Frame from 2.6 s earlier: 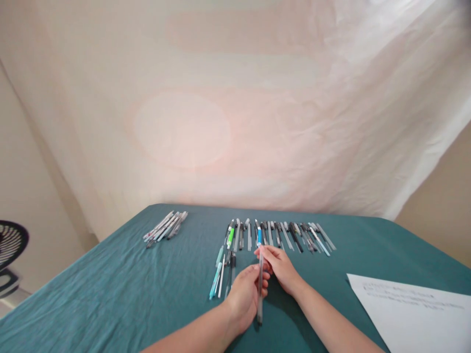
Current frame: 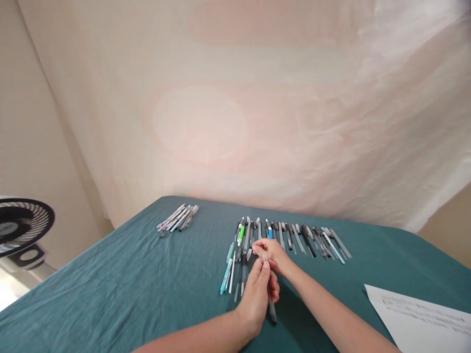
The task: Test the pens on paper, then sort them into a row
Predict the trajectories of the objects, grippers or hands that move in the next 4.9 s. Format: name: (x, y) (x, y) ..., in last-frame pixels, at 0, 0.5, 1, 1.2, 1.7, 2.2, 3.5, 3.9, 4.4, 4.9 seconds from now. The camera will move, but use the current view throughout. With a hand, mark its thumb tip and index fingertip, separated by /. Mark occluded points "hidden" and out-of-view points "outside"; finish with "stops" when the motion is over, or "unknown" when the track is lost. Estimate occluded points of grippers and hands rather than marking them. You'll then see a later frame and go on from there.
translucent gray pen (barrel): (269, 289) (269, 288) (272, 289) (274, 286) (276, 264) (259, 252) (258, 249) stops
left hand: (268, 262)/(276, 267) (267, 260)/(276, 266) (272, 260)/(276, 271) (274, 261)/(281, 272) (280, 267)/(283, 262) (268, 255)/(265, 253) (265, 250)/(262, 254) stops
right hand: (254, 249)/(252, 249) (256, 254)/(253, 254) (273, 255)/(270, 266) (277, 256)/(274, 263) (290, 249)/(280, 253) (283, 256)/(279, 273) (281, 263)/(280, 275) (281, 262)/(277, 275) (278, 264)/(275, 272) (276, 266)/(274, 271)

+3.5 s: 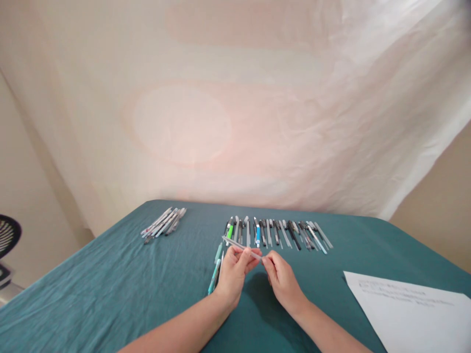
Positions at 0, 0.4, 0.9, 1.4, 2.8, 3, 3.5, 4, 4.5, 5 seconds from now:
translucent gray pen (barrel): (243, 248) (241, 248) (241, 248) (241, 248) (242, 246) (241, 246) (241, 246) (240, 245) (239, 243) (226, 219)
left hand: (249, 249)/(247, 253) (249, 249)/(247, 251) (249, 250)/(246, 251) (249, 249)/(246, 250) (248, 249)/(246, 250) (248, 250)/(246, 250) (249, 249)/(246, 251) (248, 248)/(244, 250) (245, 245)/(242, 246) (230, 223)/(230, 228)

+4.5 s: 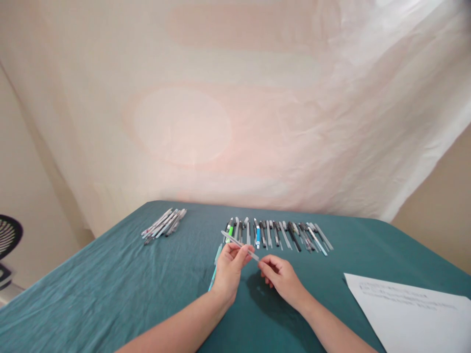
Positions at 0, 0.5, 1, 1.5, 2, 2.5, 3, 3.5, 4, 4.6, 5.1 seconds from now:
translucent gray pen (barrel): (239, 244) (226, 220) (239, 286) (238, 286) (238, 285) (237, 285) (235, 290) stops
thin ink refill: hidden (252, 247) (260, 251) (253, 259) (253, 269) (245, 279) (243, 286) stops
translucent gray pen: hidden hidden hidden hidden hidden hidden hidden hidden hidden (179, 226) (192, 223)
clear pen cap: hidden hidden hidden hidden hidden hidden hidden hidden hidden (186, 217) (203, 218)
left hand: (245, 246)/(242, 247) (230, 224)/(230, 229) (238, 283)/(241, 265) (237, 283)/(240, 267) (241, 283)/(239, 270) (240, 273)/(237, 272) (207, 233)/(203, 235) (174, 226)/(172, 222) (176, 230)/(175, 226) (179, 233)/(174, 234) (190, 224)/(191, 233)
right hand: (261, 263)/(260, 270) (263, 262)/(261, 269) (266, 259)/(264, 268) (264, 273)/(268, 284) (257, 288)/(260, 298) (246, 300)/(252, 305) (251, 264)/(248, 270) (247, 257)/(243, 259) (249, 258)/(243, 254) (251, 257)/(246, 254) (254, 253)/(250, 250)

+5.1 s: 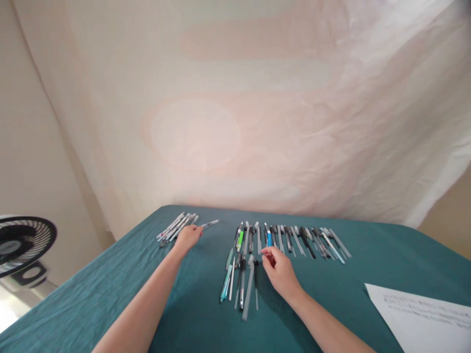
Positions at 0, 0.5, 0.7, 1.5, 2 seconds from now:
translucent gray pen: (204, 227) (260, 233) (267, 244) (268, 259) (266, 266)
clear pen cap: (215, 222) (277, 225) (282, 237) (279, 245) (281, 245)
left hand: (203, 227)/(203, 236) (250, 236)/(252, 250) (267, 248)/(268, 256) (279, 253)/(275, 258) (277, 252)/(277, 259)
right hand: (266, 258)/(262, 255) (282, 235)/(273, 237) (288, 231)/(279, 233) (284, 234)/(278, 243) (285, 234)/(275, 238)

